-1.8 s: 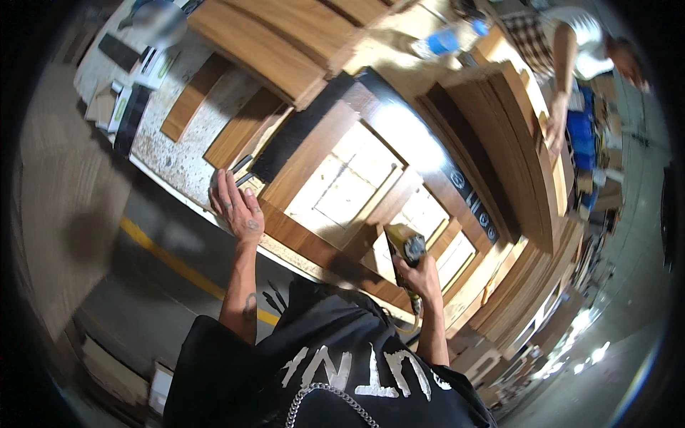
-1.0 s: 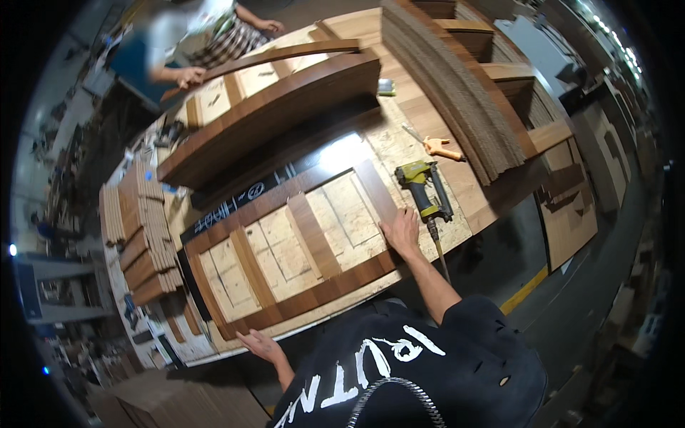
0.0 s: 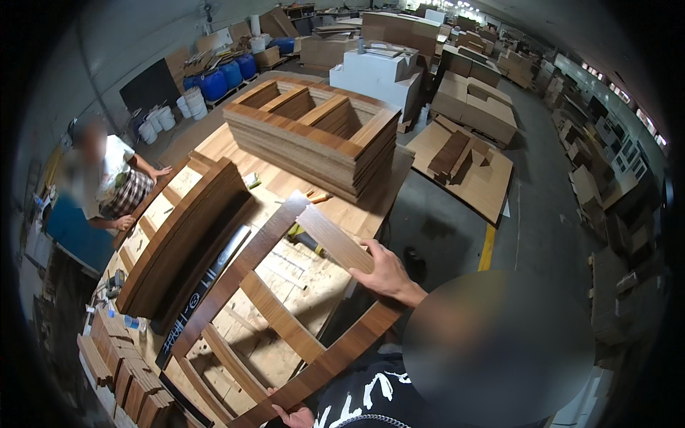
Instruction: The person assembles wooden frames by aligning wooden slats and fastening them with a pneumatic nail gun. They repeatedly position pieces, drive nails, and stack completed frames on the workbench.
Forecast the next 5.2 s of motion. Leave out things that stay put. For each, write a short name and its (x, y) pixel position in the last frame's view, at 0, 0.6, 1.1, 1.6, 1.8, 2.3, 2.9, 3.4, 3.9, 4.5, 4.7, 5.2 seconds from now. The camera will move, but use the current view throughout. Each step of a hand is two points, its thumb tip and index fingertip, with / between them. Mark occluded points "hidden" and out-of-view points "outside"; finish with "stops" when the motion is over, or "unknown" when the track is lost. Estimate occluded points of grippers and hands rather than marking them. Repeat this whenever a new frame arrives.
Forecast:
wooden frame with three openings: (280, 319) (368, 200) (343, 115) (317, 117) (318, 118) (318, 117) (313, 114) (314, 120) (318, 118) (320, 121) (321, 123) (315, 119)
left hand: (265, 398)/(267, 384) (307, 277)/(299, 254) (271, 111)/(273, 117) (303, 124)/(272, 126) (296, 124)/(268, 129) (296, 117)/(268, 122) (311, 121)/(297, 117) (309, 123)/(292, 118) (307, 122)/(293, 119) (318, 128)/(302, 121) (315, 130)/(303, 121) (309, 127)/(301, 118)
right hand: (351, 270)/(362, 241) (487, 211)/(485, 217) (441, 142)/(440, 145) (368, 143)/(392, 137) (369, 142)/(388, 134) (364, 142)/(385, 136) (356, 137)/(375, 128) (366, 137)/(387, 138) (372, 138)/(387, 142) (376, 139)/(386, 144) (376, 140)/(381, 143) (369, 134)/(374, 139)

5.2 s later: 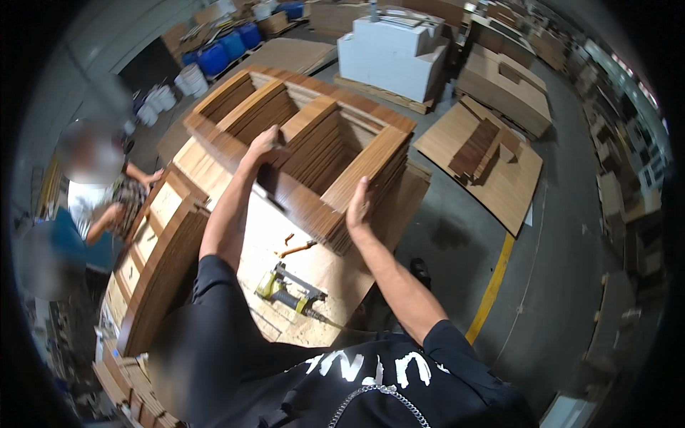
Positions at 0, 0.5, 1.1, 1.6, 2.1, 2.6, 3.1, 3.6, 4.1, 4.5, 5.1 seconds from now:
wooden frame with three openings: (300, 134) (284, 118) stops
short wooden slat: hidden hidden hidden hidden hidden (166, 419) (167, 418) (168, 417) outside outside (197, 405)
short wooden slat: hidden hidden hidden hidden hidden hidden hidden (173, 424) outside outside outside
short wooden slat: hidden hidden hidden hidden hidden hidden hidden (176, 425) outside outside outside
left hand: (289, 151)/(279, 137) (286, 313)/(278, 307) (356, 412)/(342, 403) outside outside outside (156, 424)/(157, 425) (157, 424)/(159, 422) outside outside outside
right hand: (366, 177)/(376, 173) (443, 327)/(439, 333) (429, 339)/(426, 342) (417, 397)/(421, 398) (352, 391)/(356, 390) (237, 414)/(240, 409) (165, 425)/(167, 411) (168, 414)/(171, 404) outside outside (210, 414)/(204, 406)

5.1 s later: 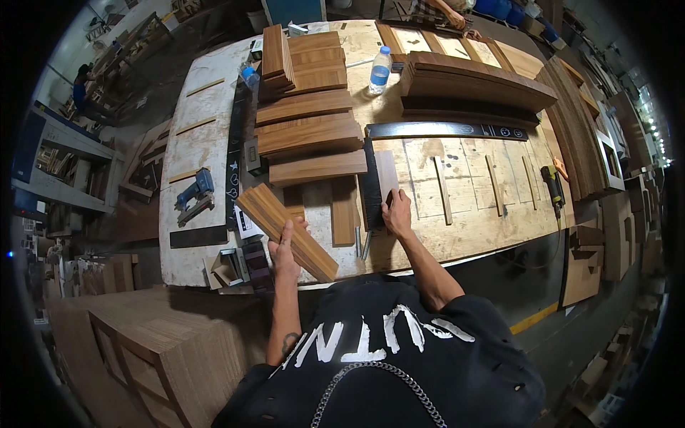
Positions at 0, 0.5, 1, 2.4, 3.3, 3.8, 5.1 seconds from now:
short wooden slat: (387, 182) (385, 176) (388, 185) (388, 185) (378, 217) (389, 205) (389, 205)
short wooden slat: (289, 231) (324, 224) (342, 219) (452, 194) stops
short wooden slat: (281, 235) (316, 229) (335, 223) (412, 201) (498, 184) (498, 187) (497, 192)
short wooden slat: (318, 167) (318, 167) (318, 167) (318, 167) (318, 167) (316, 167) (528, 188)
left hand: (287, 221)/(295, 218) (317, 213)/(329, 210) (331, 210)/(343, 207) (398, 199)/(396, 197) (384, 182)/(368, 164) (328, 182)/(324, 155) (423, 243)/(410, 244)
right hand: (383, 203)/(392, 190) (379, 190)/(388, 183) (362, 253)/(366, 222) (404, 241)/(421, 215) (498, 206)/(506, 193) (488, 205)/(499, 195) (524, 188)/(528, 181)

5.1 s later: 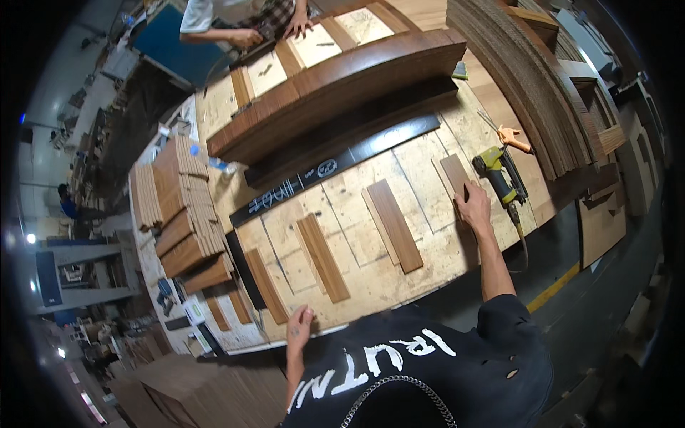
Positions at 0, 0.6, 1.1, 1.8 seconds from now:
long wooden rail: (353, 134) (347, 135) (350, 144) (352, 186)
left hand: (310, 310)/(308, 307) (292, 318)/(287, 316) (298, 308)/(290, 304) (306, 320)/(297, 314)
right hand: (454, 194)/(464, 178) (444, 100)/(446, 98) (408, 130)/(403, 107) (428, 168)/(413, 145)

